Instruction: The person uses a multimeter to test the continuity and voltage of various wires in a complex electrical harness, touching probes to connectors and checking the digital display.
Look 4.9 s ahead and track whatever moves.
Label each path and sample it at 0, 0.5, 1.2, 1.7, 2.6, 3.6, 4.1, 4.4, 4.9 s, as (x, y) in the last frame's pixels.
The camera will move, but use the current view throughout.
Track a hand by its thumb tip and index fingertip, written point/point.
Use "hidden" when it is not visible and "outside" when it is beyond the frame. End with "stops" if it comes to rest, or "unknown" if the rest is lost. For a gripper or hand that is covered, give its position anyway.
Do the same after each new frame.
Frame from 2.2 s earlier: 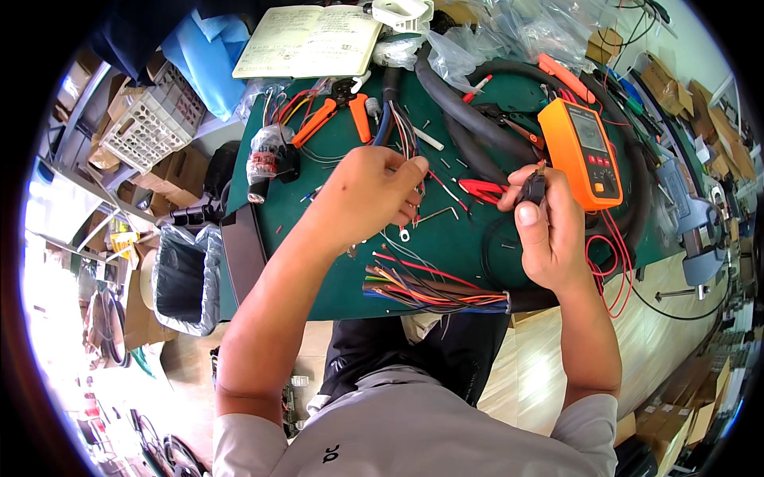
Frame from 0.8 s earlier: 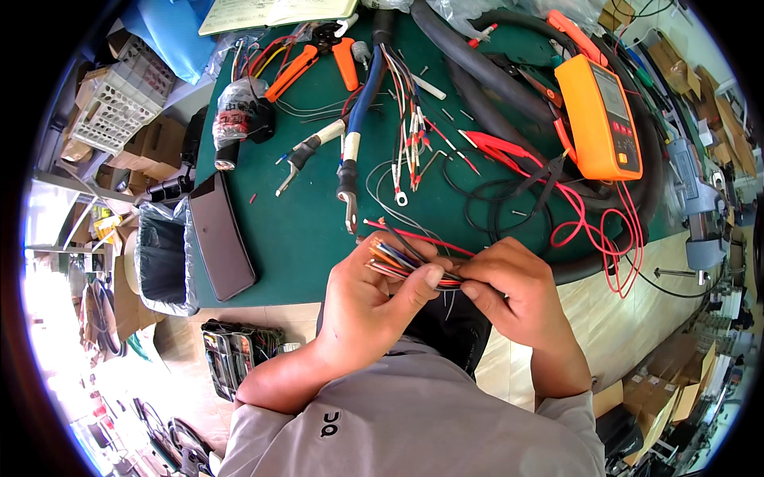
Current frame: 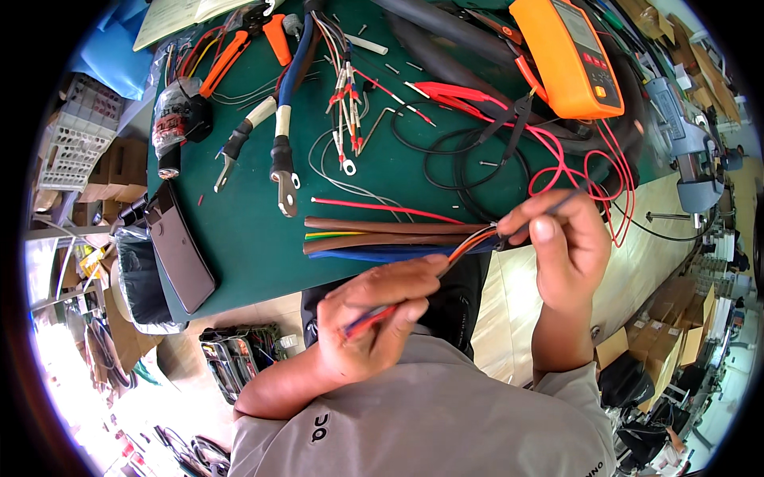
cable end with stripped multicolored wires: (451, 259) (450, 173) (499, 293) (576, 257) (625, 279) (568, 229) (553, 253) (556, 253) (557, 259)
left hand: (427, 296)/(430, 274) (480, 173)/(468, 191) (501, 330)/(525, 312) (441, 304)/(449, 278) (379, 242)/(392, 209) (525, 256)/(538, 214) (353, 142)/(317, 70) (362, 162)/(361, 143) (351, 165)/(349, 150)
right hand: (538, 219)/(527, 209) (447, 303)/(441, 287) (489, 310)/(508, 282) (558, 262)/(517, 254) (615, 285)/(561, 272) (505, 237)/(480, 218) (504, 250)/(479, 245) stops

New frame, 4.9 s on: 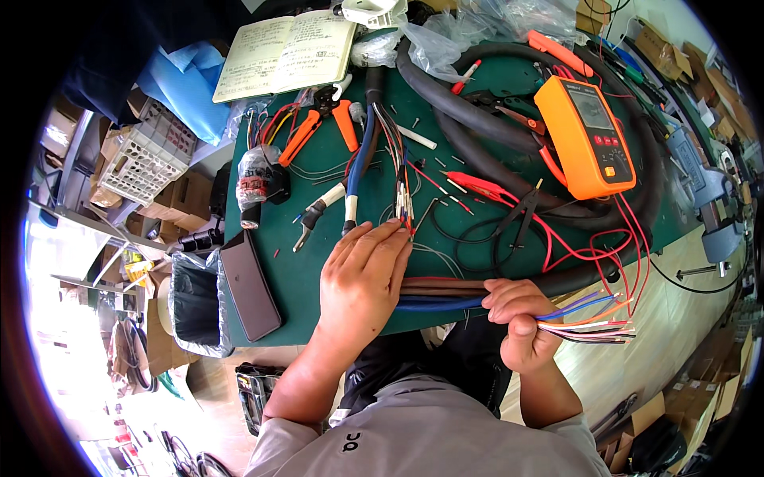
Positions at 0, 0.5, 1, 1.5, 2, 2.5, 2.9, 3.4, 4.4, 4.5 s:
red test clip: (477, 186) (477, 186) (477, 186) (477, 186) (477, 186) (477, 186) (465, 186) (461, 194) (420, 212) (419, 212)
cable end with stripped multicolored wires: (557, 323) (558, 327) (542, 294) (551, 304) (472, 317) (443, 301) (442, 295) (447, 302) (444, 309) (443, 309)
left hand: (404, 245)/(403, 233) (391, 243)/(388, 231) (495, 292)/(495, 260) (530, 301)/(534, 286) (478, 293)/(482, 288) (426, 260)/(450, 270) (434, 253)/(454, 264) (432, 277)/(448, 281) (428, 280)/(444, 286) (428, 280)/(444, 286)
right hand: (512, 318)/(499, 314) (507, 319)/(499, 316) (506, 301)/(492, 300) (506, 313)/(491, 289) (459, 317)/(461, 277) (530, 230)/(550, 200) (481, 194)/(492, 185) (475, 224)/(481, 179) (455, 225)/(451, 199) (455, 225)/(451, 198)

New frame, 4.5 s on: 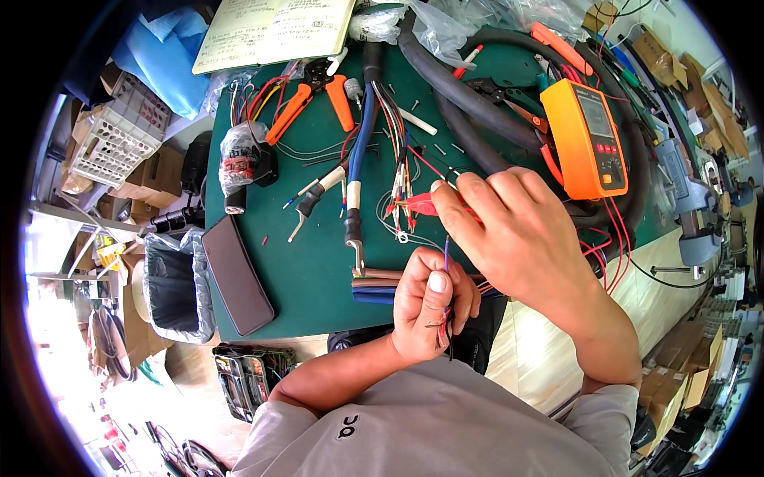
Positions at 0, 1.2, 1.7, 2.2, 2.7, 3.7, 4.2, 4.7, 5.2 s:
black test clip: hidden hidden (504, 236) (538, 194) (553, 224) (541, 229) (540, 230) (535, 242) (541, 246)
red test clip: (427, 205) (417, 232) (417, 232) (417, 232) (417, 232) (417, 232) (417, 232) (417, 232) (423, 223)
cable end with stripped multicolored wires: (451, 304) (454, 308) (457, 310) (463, 309) (469, 299) (470, 304) (470, 306) (473, 315) (470, 317)
left hand: (437, 276)/(451, 281) (438, 283)/(451, 284) (445, 281)/(460, 281) (451, 277)/(464, 277) (449, 257)/(464, 254) unknown
right hand: (463, 221)/(463, 194) (522, 252)/(521, 233) (518, 261)/(514, 236) (541, 192)/(533, 177) (594, 225)/(567, 187) (585, 237)/(558, 195) (580, 238)/(554, 194) (505, 267)/(506, 209) (455, 235)/(465, 226)

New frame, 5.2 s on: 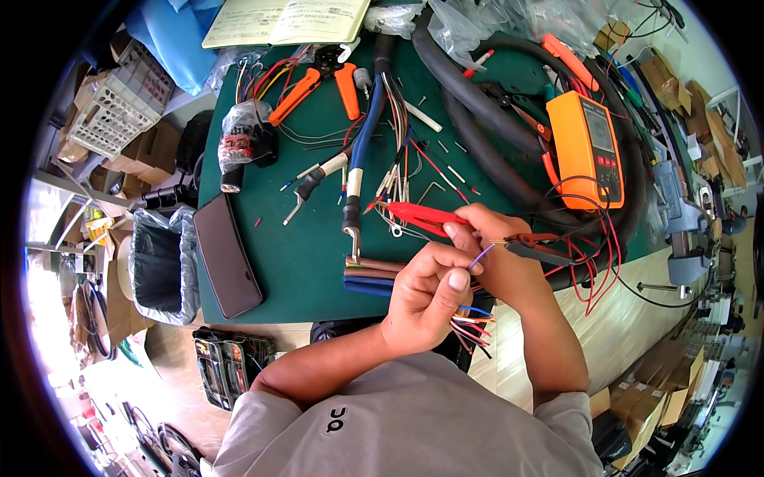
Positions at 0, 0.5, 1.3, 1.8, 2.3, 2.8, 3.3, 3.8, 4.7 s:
black test clip: (540, 248) (499, 203) (515, 230) (502, 230) (483, 238) (475, 250) (468, 245) stops
red test clip: (423, 217) (444, 204) (432, 219) (461, 223) stops
orange digital meter: (586, 150) (586, 150) (586, 150) (586, 150) (586, 163) (584, 177) stops
cable end with stripped multicolored wires: (463, 314) (450, 288) (451, 301) (447, 296) stops
left hand: (457, 270)/(470, 264) (433, 248)/(433, 202) (438, 257)/(455, 243) (431, 262)/(448, 250) (422, 262)/(436, 251) stops
right hand: (451, 232)/(462, 224) (472, 217)/(470, 207) (458, 233)/(471, 225) (596, 227)/(631, 209) (557, 207)/(624, 192) (542, 231)/(603, 208) (539, 244)/(556, 218) stops

